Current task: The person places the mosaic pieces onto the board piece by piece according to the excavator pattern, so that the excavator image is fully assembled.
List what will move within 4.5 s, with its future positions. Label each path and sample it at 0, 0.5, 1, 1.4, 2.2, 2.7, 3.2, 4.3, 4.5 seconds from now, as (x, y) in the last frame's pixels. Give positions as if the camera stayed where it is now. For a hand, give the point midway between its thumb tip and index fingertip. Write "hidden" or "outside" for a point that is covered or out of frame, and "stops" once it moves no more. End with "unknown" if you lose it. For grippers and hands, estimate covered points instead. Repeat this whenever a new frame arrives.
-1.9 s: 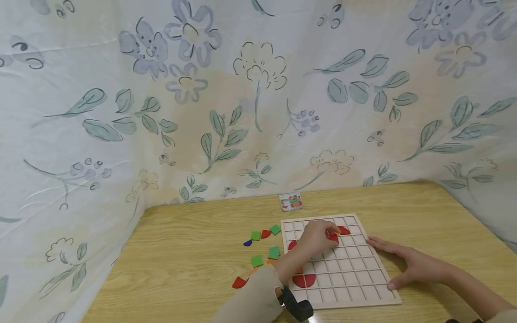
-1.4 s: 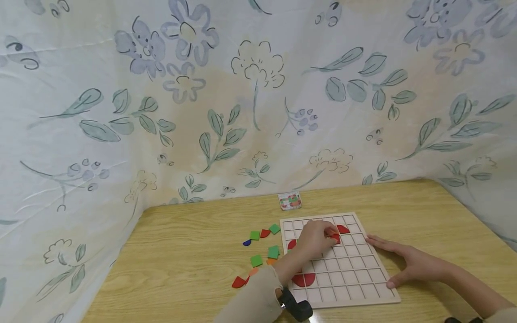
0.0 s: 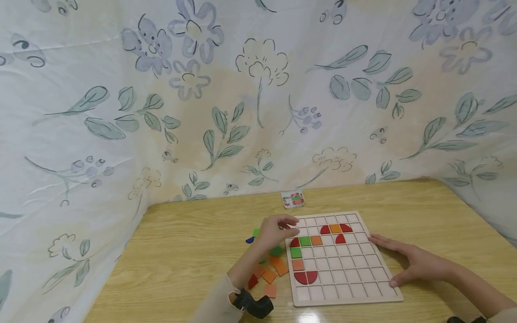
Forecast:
light green square tile: (256, 232) (256, 232) (257, 233) (257, 232) (260, 229) (289, 231) (320, 235) (327, 239) (328, 239)
left hand: (301, 228) (267, 227) (262, 233) (261, 233) (264, 230) (295, 232) (326, 238) stops

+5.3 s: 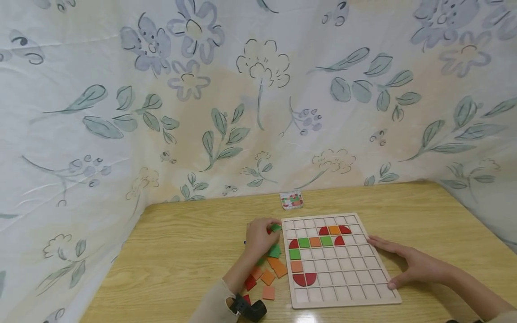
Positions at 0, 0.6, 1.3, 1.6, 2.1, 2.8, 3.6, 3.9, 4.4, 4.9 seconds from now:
teal green square tile: (276, 230) (274, 233) (279, 232) (299, 234) (327, 248) stops
left hand: (282, 228) (278, 233) (286, 233) (305, 235) (334, 249) (334, 251) (320, 246) (288, 245) (272, 252) (277, 253)

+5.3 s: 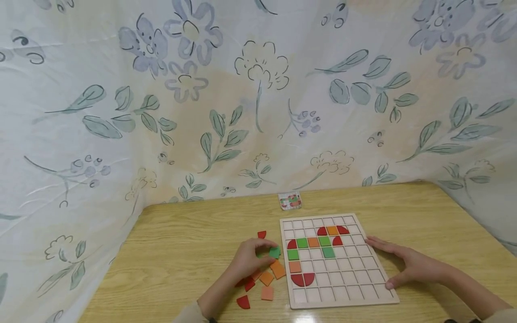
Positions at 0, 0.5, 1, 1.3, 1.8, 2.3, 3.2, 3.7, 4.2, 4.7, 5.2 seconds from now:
teal green square tile: (275, 252) (274, 251) (292, 252) (311, 252) (333, 249) (341, 252) stops
left hand: (279, 255) (278, 251) (298, 252) (317, 253) (340, 253) (347, 255) (342, 252) (291, 242) (287, 248) (282, 249) (278, 253)

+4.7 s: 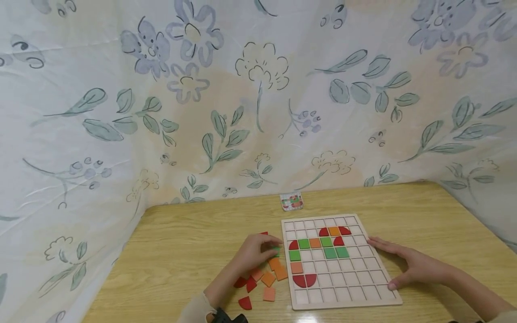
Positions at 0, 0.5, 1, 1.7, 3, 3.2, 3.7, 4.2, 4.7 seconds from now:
teal green square tile: (276, 251) (275, 252) (272, 248) (289, 247) (349, 239) stops
left hand: (282, 249) (279, 252) (276, 248) (294, 249) (355, 242) (354, 240) (352, 240) (331, 234) (266, 231)

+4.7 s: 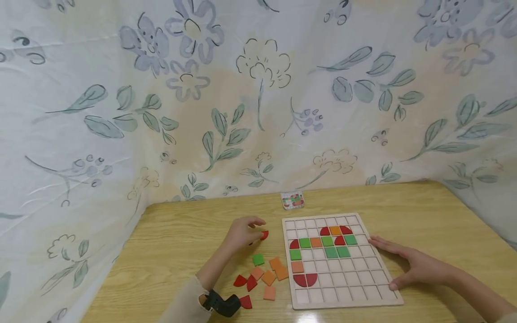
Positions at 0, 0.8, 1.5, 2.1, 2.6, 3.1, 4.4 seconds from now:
blue semicircle tile: (249, 241) (248, 241) (248, 241) (247, 242) (275, 239) (321, 240) (364, 240)
left hand: (266, 230) (253, 241) (252, 242) (251, 242) (279, 240) (325, 241) (369, 241)

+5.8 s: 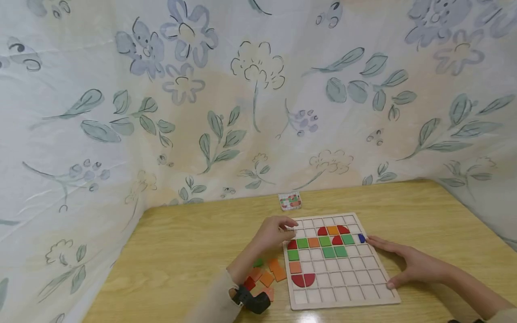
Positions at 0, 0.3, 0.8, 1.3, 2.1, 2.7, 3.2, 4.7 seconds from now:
orange square tile: (273, 264) (273, 264) (273, 264) (272, 263) (270, 260) (274, 257) (304, 248) (364, 248)
left hand: (300, 233) (281, 249) (277, 260) (277, 261) (275, 262) (278, 258) (308, 251) (367, 249)

